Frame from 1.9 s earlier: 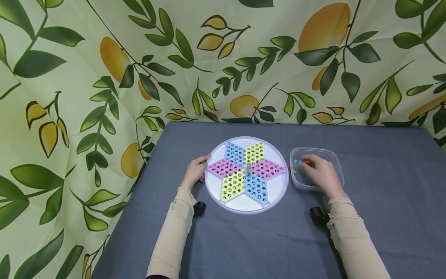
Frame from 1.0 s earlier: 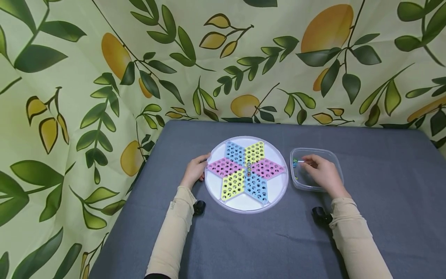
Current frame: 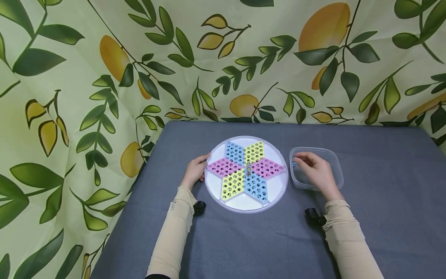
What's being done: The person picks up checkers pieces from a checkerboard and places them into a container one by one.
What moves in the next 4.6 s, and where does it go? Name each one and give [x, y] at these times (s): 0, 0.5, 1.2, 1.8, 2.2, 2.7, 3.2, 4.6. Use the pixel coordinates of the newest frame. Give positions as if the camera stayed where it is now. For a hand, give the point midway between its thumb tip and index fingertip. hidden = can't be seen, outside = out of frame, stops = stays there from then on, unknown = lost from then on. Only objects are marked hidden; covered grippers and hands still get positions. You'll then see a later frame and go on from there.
right hand: [298, 158] [280, 161] [258, 169] [252, 174] stops

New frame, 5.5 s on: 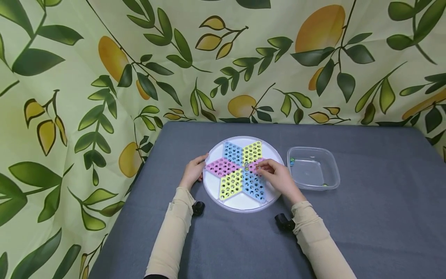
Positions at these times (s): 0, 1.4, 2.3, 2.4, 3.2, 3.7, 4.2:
red glass marble: [257, 168] [293, 156] [295, 157] [295, 158] stops
right hand: [260, 169] [299, 156] [301, 155] [301, 155] [301, 155] [299, 152] [283, 151]

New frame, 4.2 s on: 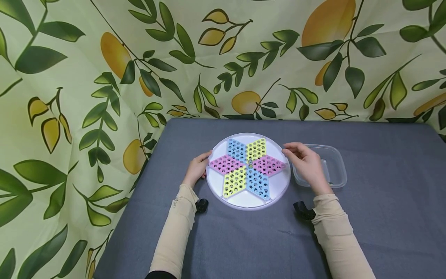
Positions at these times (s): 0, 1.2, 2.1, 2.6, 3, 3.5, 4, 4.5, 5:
yellow-green glass marble: [250, 167] [250, 167] [250, 166] [250, 166] [249, 166] [246, 166] [249, 165] [257, 163] [273, 157]
right hand: [288, 149] [253, 165] [252, 169] [252, 168] [251, 168] [250, 168] [255, 166] [264, 163] [283, 156]

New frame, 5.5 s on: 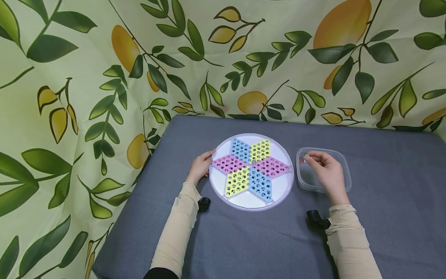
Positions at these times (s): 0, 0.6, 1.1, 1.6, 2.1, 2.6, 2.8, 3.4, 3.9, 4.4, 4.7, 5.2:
yellow-green glass marble: [306, 157] [309, 157] [325, 163] stops
right hand: [310, 156] [314, 155] [315, 153] [316, 154] [316, 152] [312, 148] [306, 146] [276, 151] [264, 157] [259, 159] [257, 161] [255, 165]

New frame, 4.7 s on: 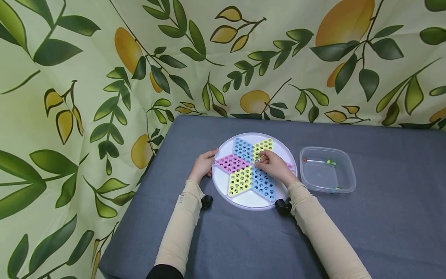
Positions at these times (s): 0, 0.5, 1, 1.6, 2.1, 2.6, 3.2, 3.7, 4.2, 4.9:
blue glass marble: [256, 162] [256, 162] [257, 162] [257, 162] [259, 160] [268, 158] [284, 155] [294, 155] [300, 154] [307, 153]
right hand: [259, 161] [258, 165] [259, 164] [260, 164] [263, 162] [271, 159] [287, 156] [297, 156] [304, 154] [311, 153]

